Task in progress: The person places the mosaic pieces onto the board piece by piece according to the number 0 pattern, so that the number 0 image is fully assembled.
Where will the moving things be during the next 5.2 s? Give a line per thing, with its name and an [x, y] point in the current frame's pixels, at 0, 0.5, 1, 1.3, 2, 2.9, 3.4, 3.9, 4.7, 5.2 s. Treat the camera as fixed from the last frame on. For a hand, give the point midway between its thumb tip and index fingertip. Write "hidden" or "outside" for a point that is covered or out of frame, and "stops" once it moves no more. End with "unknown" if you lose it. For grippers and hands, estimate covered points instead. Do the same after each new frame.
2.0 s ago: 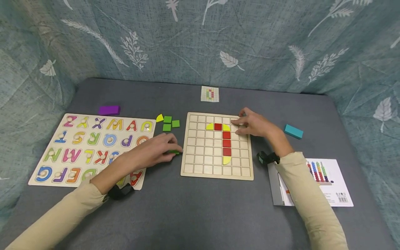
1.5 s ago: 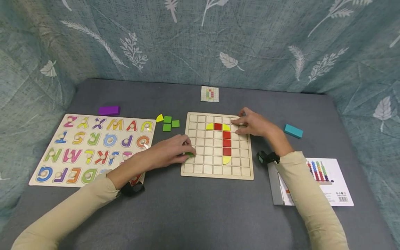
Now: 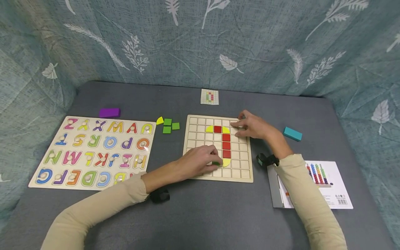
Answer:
yellow quarter-circle tile: [160, 121] [160, 121] [160, 121] [160, 121] [160, 121] [160, 120] [161, 115] [165, 113] stops
left hand: [211, 165] [213, 165] [209, 167] [196, 166] [167, 144] [158, 123] [158, 118] [161, 116] stops

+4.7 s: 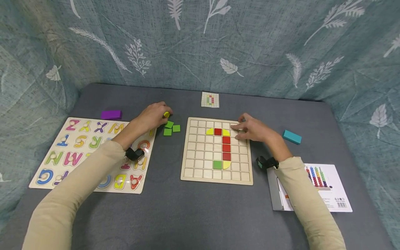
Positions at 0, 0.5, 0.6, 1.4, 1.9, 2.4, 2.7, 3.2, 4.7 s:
yellow quarter-circle tile: [166, 114] [166, 114] [166, 115] [190, 150] [206, 161] [209, 164] stops
left hand: [164, 118] [164, 118] [164, 119] [187, 153] [201, 163] [202, 165] [203, 162] [201, 163] [166, 136]

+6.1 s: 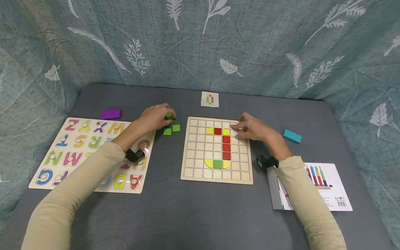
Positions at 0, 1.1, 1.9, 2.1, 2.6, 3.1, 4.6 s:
green square tile: [169, 116] [172, 117] [189, 129] [196, 134] [194, 135] [193, 134] [210, 138]
left hand: [167, 121] [170, 120] [187, 132] [193, 135] [192, 137] [190, 137] [204, 142]

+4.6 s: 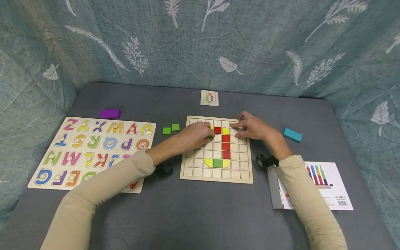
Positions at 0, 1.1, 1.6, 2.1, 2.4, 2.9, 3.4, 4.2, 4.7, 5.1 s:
green square tile: [166, 131] [166, 131] [166, 131] [166, 132] [166, 132] [164, 135] [163, 134] [179, 142] [202, 147] [207, 146]
left hand: [204, 141] [165, 144] [166, 138] [163, 135] [164, 136] [162, 139] [162, 139] [176, 146] [197, 149] [202, 148]

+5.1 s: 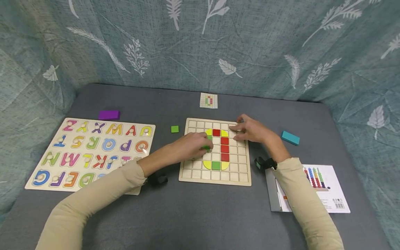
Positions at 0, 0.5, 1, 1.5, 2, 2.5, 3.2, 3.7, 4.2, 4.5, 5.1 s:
left hand: [201, 150] [202, 151] [202, 151] [202, 150] [202, 149] [202, 152] [200, 151] [172, 137] [171, 133] [172, 134] [169, 136]

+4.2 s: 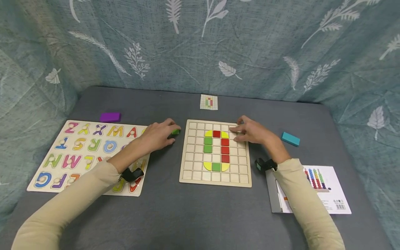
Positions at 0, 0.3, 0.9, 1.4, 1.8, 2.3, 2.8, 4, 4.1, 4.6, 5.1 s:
green square tile: [176, 131] [176, 132] [173, 133] [173, 132] [173, 132] [172, 134] [173, 133] [172, 133] [172, 131] [182, 138] [208, 154]
left hand: [172, 135] [172, 135] [170, 138] [170, 137] [169, 137] [169, 138] [170, 138] [170, 137] [170, 136] [181, 143] [203, 158]

